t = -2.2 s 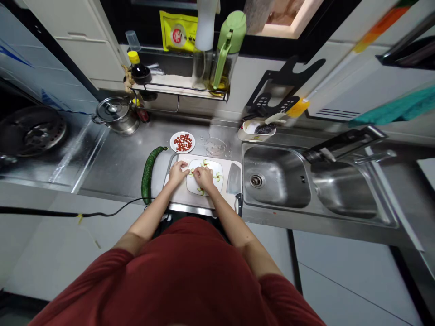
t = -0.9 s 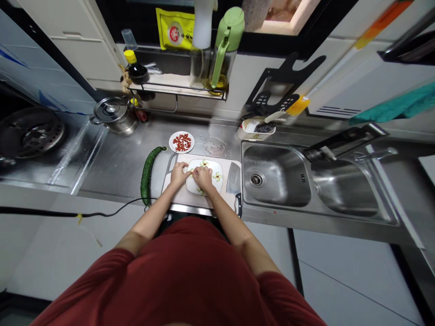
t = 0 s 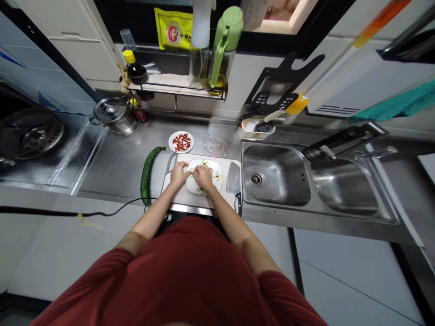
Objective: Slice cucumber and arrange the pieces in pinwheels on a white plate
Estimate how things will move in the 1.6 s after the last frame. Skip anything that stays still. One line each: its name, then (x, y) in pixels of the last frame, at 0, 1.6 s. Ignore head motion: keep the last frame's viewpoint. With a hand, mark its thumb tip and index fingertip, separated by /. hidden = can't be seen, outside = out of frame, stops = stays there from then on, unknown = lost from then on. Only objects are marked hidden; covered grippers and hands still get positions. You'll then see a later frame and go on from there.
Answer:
right hand: (195, 172)/(195, 173) (220, 189)/(222, 185)

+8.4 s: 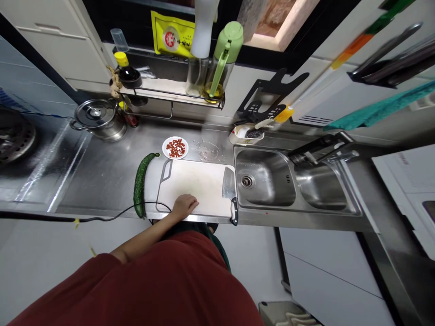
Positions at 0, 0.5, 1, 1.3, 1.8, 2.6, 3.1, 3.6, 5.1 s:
empty white square plate: hidden hidden (310, 242) (283, 209) (244, 176) (210, 153) (208, 150) stops
left hand: (197, 203)/(196, 204) (197, 202)/(196, 203) (197, 202)/(195, 202) (197, 201)/(197, 201) (208, 175)/(210, 178) (198, 162)/(196, 159) (197, 159)/(196, 157) (196, 159)/(196, 157) (194, 160)/(191, 153)

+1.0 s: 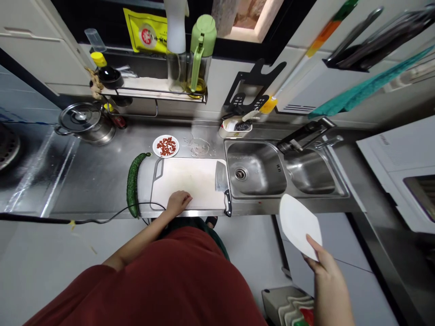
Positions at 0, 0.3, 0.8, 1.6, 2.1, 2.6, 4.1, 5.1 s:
empty white square plate: (300, 225) (273, 197) (234, 168) (200, 148) stops
left hand: (191, 198)/(190, 198) (191, 196)/(191, 197) (199, 170)/(201, 173) (190, 158)/(188, 156) (189, 156)/(187, 154) (188, 156)/(188, 154) (186, 157)/(183, 150) (140, 166)/(130, 163)
right hand: (304, 239)/(308, 233) (278, 211)/(279, 206) (238, 175)/(238, 171) (210, 154)/(213, 149) (208, 153)/(213, 149) (207, 153)/(213, 150) (206, 153)/(214, 150) (220, 186)/(225, 181)

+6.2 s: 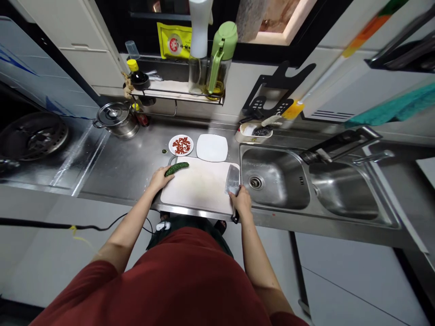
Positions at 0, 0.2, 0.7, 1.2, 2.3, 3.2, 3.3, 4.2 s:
long green cucumber: (162, 177) (169, 179) (171, 182) stops
cleaver with black handle: (232, 186) (233, 186) (227, 182) (201, 177) (196, 181) (195, 180) (195, 179) (194, 175)
left hand: (174, 175)/(172, 165) (180, 179)/(179, 169) (181, 182)/(180, 172) (190, 177)/(192, 170) (191, 176)/(194, 173) stops
right hand: (231, 192)/(240, 186) (231, 192)/(240, 186) (228, 188)/(231, 185) (204, 189)/(203, 184) (201, 197)/(198, 192) (200, 197)/(197, 190) (199, 195)/(197, 189) (197, 190)/(196, 184)

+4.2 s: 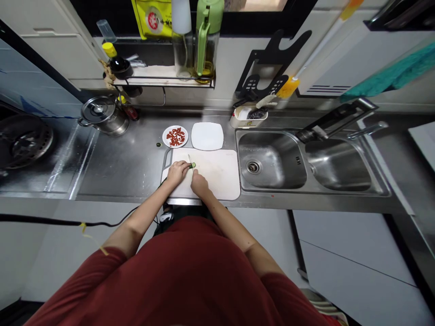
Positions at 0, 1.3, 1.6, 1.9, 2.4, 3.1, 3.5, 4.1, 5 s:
cleaver with black handle: (192, 166) (193, 171) (193, 172) (192, 166) (194, 172) (202, 180) (210, 179) (213, 175) (213, 175)
small cut cucumber end piece: (194, 165) (194, 165) (194, 165) (194, 165) (194, 165) (194, 165) (194, 164) (183, 154) (152, 146)
left hand: (189, 168)/(191, 165) (189, 168)/(191, 165) (188, 168)/(191, 165) (188, 168)/(191, 165) (188, 168)/(190, 165) (191, 169)/(191, 163) (194, 167)/(198, 163) (187, 157)/(185, 146) (155, 149)/(149, 141)
right hand: (196, 181)/(194, 175) (197, 188)/(196, 182) (198, 188)/(196, 182) (195, 181)/(194, 175) (197, 188)/(196, 181) (208, 195)/(206, 190) (213, 191)/(212, 185) (214, 185)/(213, 181) (216, 184)/(214, 181)

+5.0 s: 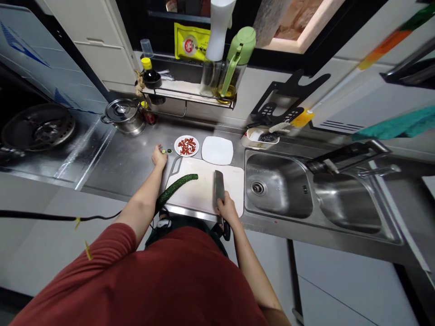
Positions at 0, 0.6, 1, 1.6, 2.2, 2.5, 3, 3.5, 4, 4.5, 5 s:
cleaver with black handle: (219, 189) (219, 190) (215, 187) (202, 179) (200, 178) (200, 181) (199, 180) (199, 177) (199, 179) (198, 177) (198, 174)
left hand: (165, 153)/(161, 145) (166, 153)/(163, 145) (176, 156)/(173, 153) (194, 177)/(197, 176) stops
right hand: (221, 199)/(219, 195) (221, 200)/(219, 196) (217, 198)/(216, 193) (206, 193)/(204, 188) (203, 194)/(202, 188) (203, 198)/(202, 191) (202, 197)/(202, 189) (200, 192)/(200, 186) (200, 196)/(200, 189) (199, 192)/(199, 186) (198, 189)/(198, 183)

